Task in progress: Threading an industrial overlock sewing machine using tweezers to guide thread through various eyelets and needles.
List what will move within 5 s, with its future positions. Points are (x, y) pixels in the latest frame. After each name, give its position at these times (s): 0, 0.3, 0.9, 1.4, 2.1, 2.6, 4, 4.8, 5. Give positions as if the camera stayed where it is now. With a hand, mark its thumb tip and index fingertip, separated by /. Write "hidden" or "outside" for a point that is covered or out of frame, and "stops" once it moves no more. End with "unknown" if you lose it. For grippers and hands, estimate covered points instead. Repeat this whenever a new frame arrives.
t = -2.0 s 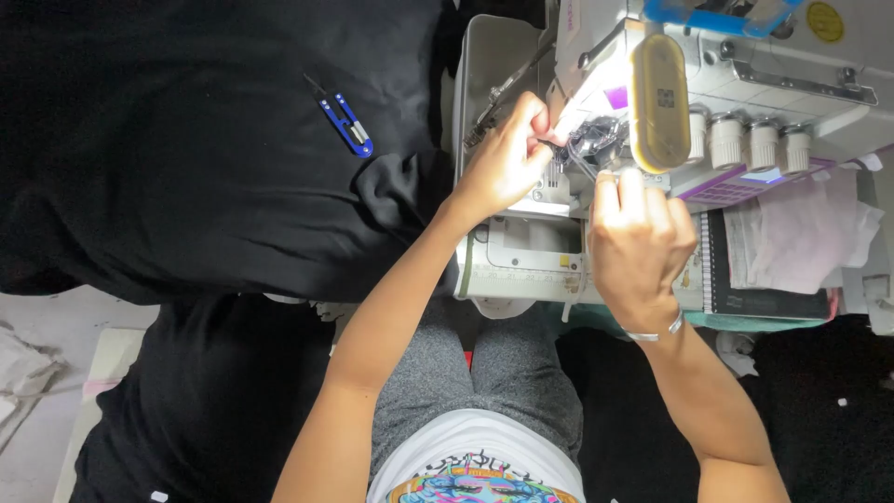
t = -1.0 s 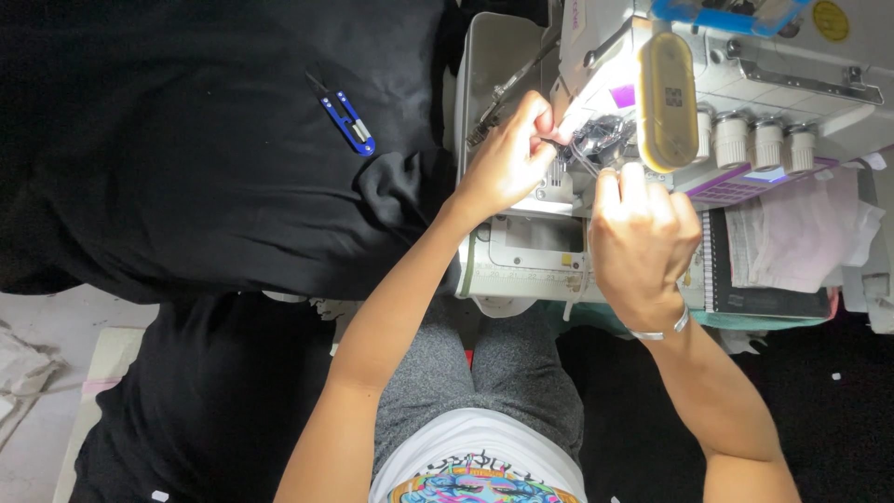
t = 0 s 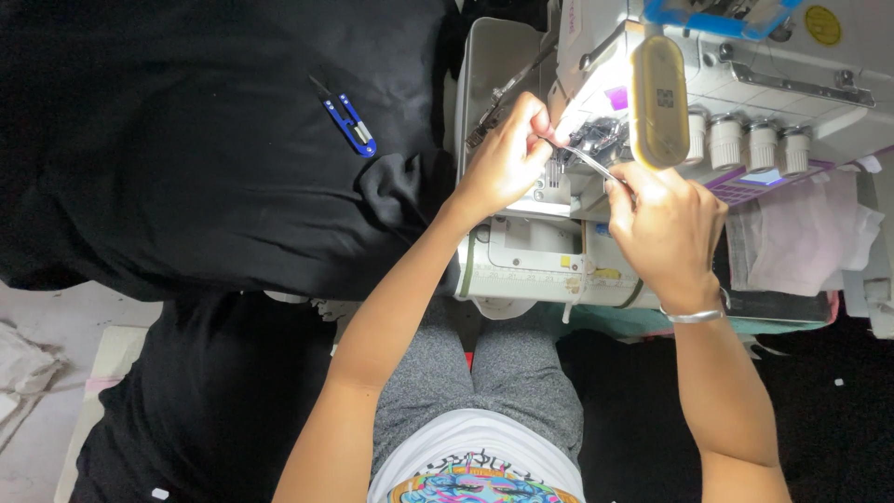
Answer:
metal tweezers: (603, 170) (599, 173) (602, 238) (583, 297) (579, 310) (608, 304) (770, 127) (773, 116) (775, 122)
left hand: (541, 142)/(536, 134) (567, 145)/(537, 132) (553, 148)/(548, 152) (512, 380)/(535, 375) (601, 184)/(551, 151) (559, 347)/(553, 350) (575, 179)/(568, 192) (565, 189)/(566, 194) (507, 350)/(518, 355)
right hand: (616, 188)/(617, 174) (606, 187)/(608, 179) (604, 246)/(604, 238) (566, 289)/(560, 271) (557, 317)/(551, 308) (578, 305)/(570, 297) (755, 122)/(752, 129) (753, 119)/(747, 134) (763, 120)/(742, 138)

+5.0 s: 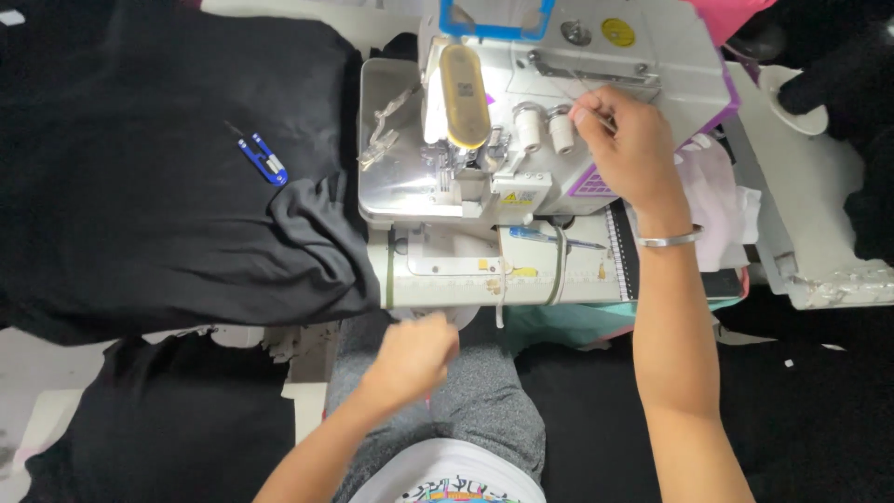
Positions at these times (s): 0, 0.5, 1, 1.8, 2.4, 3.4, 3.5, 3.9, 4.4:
metal tweezers: (594, 112) (589, 111) (613, 65) (648, 59) (632, 102) (663, 5) (668, 38) (536, 252) (510, 286)
left hand: (432, 356)/(444, 360) (464, 222)/(447, 206) (447, 182)/(439, 187) (459, 192)/(459, 198) (436, 204)/(433, 217) (438, 217)/(422, 186) (428, 223)/(405, 188) (457, 267)/(454, 277) (338, 336)/(345, 343)
right hand: (583, 111)/(575, 128) (581, 114)/(581, 132) (636, 46)/(601, 46) (673, 23)/(642, 28) (615, 68)/(610, 69) (691, 2)/outside (682, 1)/(642, 12) (501, 235)/(494, 227) (498, 259)/(494, 258)

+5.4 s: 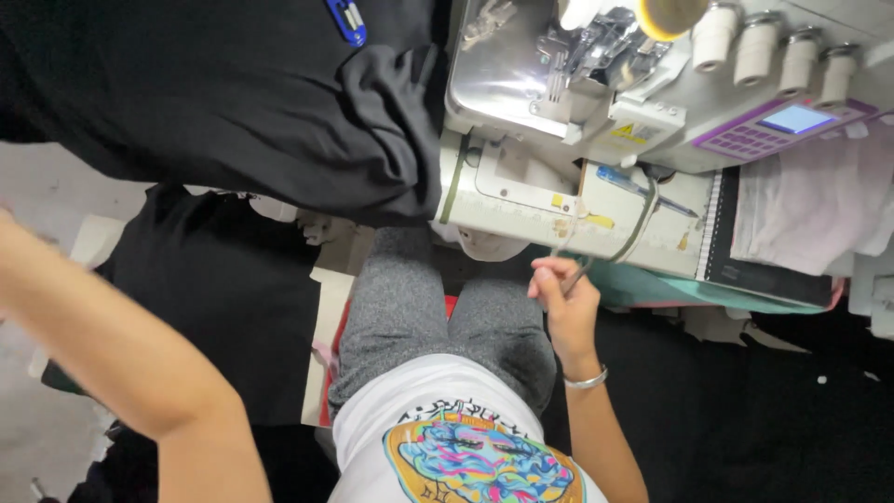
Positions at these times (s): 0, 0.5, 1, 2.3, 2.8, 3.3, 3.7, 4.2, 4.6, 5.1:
metal tweezers: (574, 277) (546, 280) outside hidden outside stops
blue thread snips: (345, 18) (345, 18) (345, 18) (511, 293) (493, 194) (353, 49) stops
left hand: (8, 78)/(23, 23) (525, 167)/(523, 154) (520, 157)/(517, 157) (478, 279)/(473, 275) (475, 258)/(475, 258) (479, 241)/(472, 243) (494, 230)/(494, 232) (577, 158)/(567, 123) (557, 168)/(579, 161) (563, 59)/(547, 27)
right hand: (541, 267)/(534, 264) (525, 296)/(544, 274) outside (496, 288)/(506, 289) (481, 202)/(487, 175) (457, 205)/(428, 193) (506, 244)/(501, 238) (516, 259)/(514, 266) (501, 251)/(501, 255) (518, 274)/(514, 284)

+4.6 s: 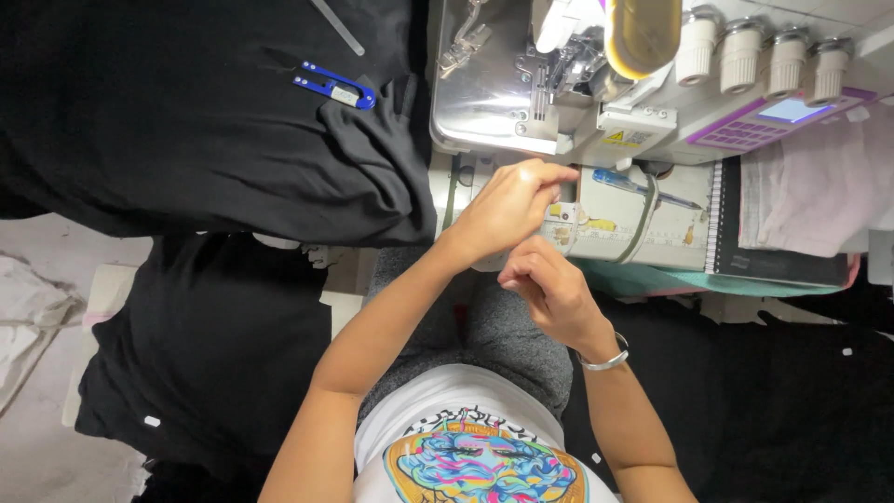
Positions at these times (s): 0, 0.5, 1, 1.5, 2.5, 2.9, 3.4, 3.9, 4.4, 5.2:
metal tweezers: (338, 25) (338, 25) (338, 25) (338, 25) (338, 25) (338, 25) (338, 25) (338, 25) (338, 25) outside
left hand: (552, 184)/(574, 174) (546, 77)/(525, 50) (539, 62)/(527, 55) (534, 90)/(553, 79) (546, 77)/(542, 63) (543, 73)/(555, 63) (547, 81)/(557, 81) (521, 78)/(515, 78) (550, 66)/(526, 50) (560, 75)/(564, 69)
right hand: (503, 275)/(504, 279) (522, 299)/(520, 310) (552, 284)/(551, 289) (486, 272)/(488, 284) (483, 277)/(473, 289) (483, 272)/(476, 287) (487, 269)/(482, 280) (485, 269)/(480, 265) (534, 235)/(527, 228) (363, 12)/outside

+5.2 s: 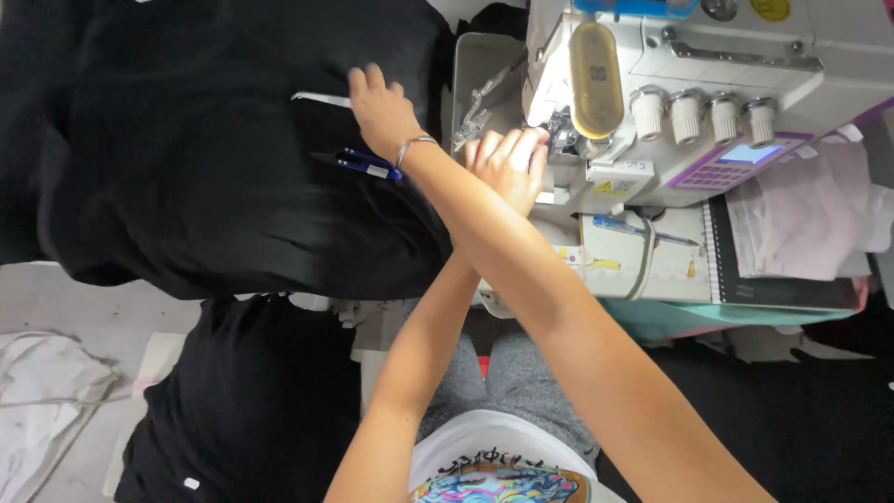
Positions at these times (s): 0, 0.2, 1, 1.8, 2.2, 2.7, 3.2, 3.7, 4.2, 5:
metal tweezers: (330, 99) (271, 71) (591, 200) (561, 171) stops
right hand: (383, 114)/(356, 92) (350, 99)/(328, 88) (590, 220)/(595, 206) (566, 185)/(572, 182) (561, 184)/(569, 187) (566, 185)/(570, 196) (564, 189)/(573, 191) stops

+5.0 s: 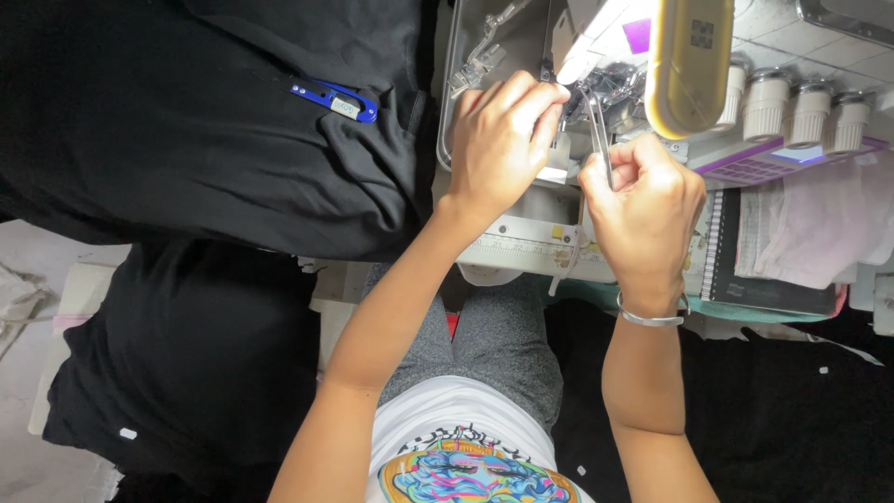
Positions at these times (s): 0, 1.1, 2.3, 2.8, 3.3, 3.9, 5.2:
metal tweezers: (601, 142) (578, 152) (582, 149) (591, 147) (592, 145) (591, 144) (563, 269)
left hand: (558, 103)/(565, 100) (555, 101)/(561, 100) (553, 103)/(561, 101) (552, 106)/(565, 103) (556, 108)/(571, 101) (534, 102)/(550, 100) (468, 223)/(446, 192)
right hand: (600, 160)/(610, 172) (571, 163)/(577, 181) (579, 158)/(581, 173) (586, 162)/(588, 175) (587, 161)/(590, 177) (588, 161)/(592, 180) (542, 267)/(544, 266)

